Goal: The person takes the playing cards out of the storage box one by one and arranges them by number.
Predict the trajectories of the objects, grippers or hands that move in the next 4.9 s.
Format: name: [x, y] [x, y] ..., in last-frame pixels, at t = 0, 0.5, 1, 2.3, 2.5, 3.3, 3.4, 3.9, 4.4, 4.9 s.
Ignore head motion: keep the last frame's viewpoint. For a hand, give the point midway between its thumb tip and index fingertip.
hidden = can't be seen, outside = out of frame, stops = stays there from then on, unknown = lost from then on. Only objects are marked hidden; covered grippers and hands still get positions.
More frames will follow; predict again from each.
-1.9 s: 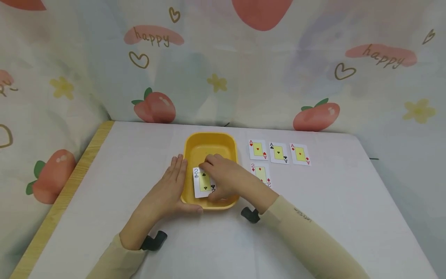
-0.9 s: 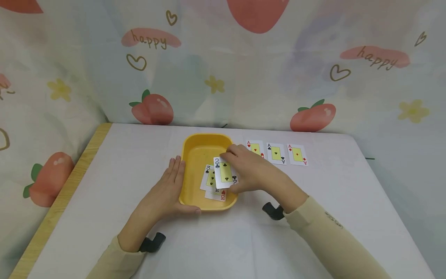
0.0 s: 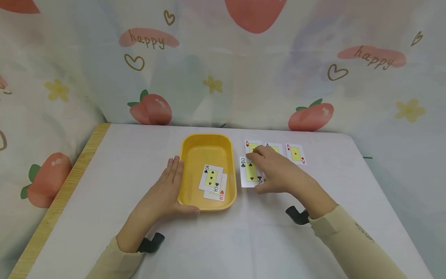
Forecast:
two of spades playing card: [252, 172] [264, 174] [274, 176] [280, 177] stops
right hand: [258, 171] [271, 174] [281, 176] [286, 175] [280, 173] [227, 172] [223, 174] [215, 180] stops

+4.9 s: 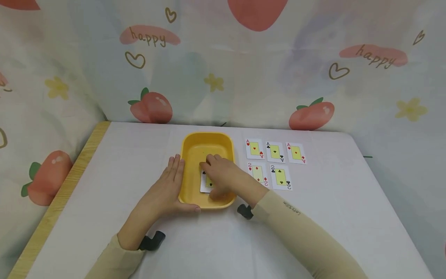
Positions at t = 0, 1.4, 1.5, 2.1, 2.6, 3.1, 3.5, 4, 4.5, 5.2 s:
three of spades playing card: [211, 179] [229, 172] [232, 173] [253, 180] [261, 192] [263, 204] stops
right hand: [214, 179] [231, 171] [234, 171] [254, 179] [262, 191] [264, 202] [264, 199] [248, 185] [222, 184] [219, 185]

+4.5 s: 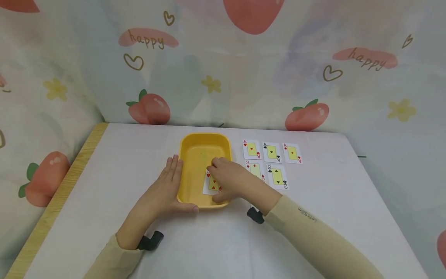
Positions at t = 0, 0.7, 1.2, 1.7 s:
three of hearts playing card: [214, 182] [211, 185] [209, 181] [236, 178]
right hand: [220, 183] [216, 185] [213, 181] [241, 177]

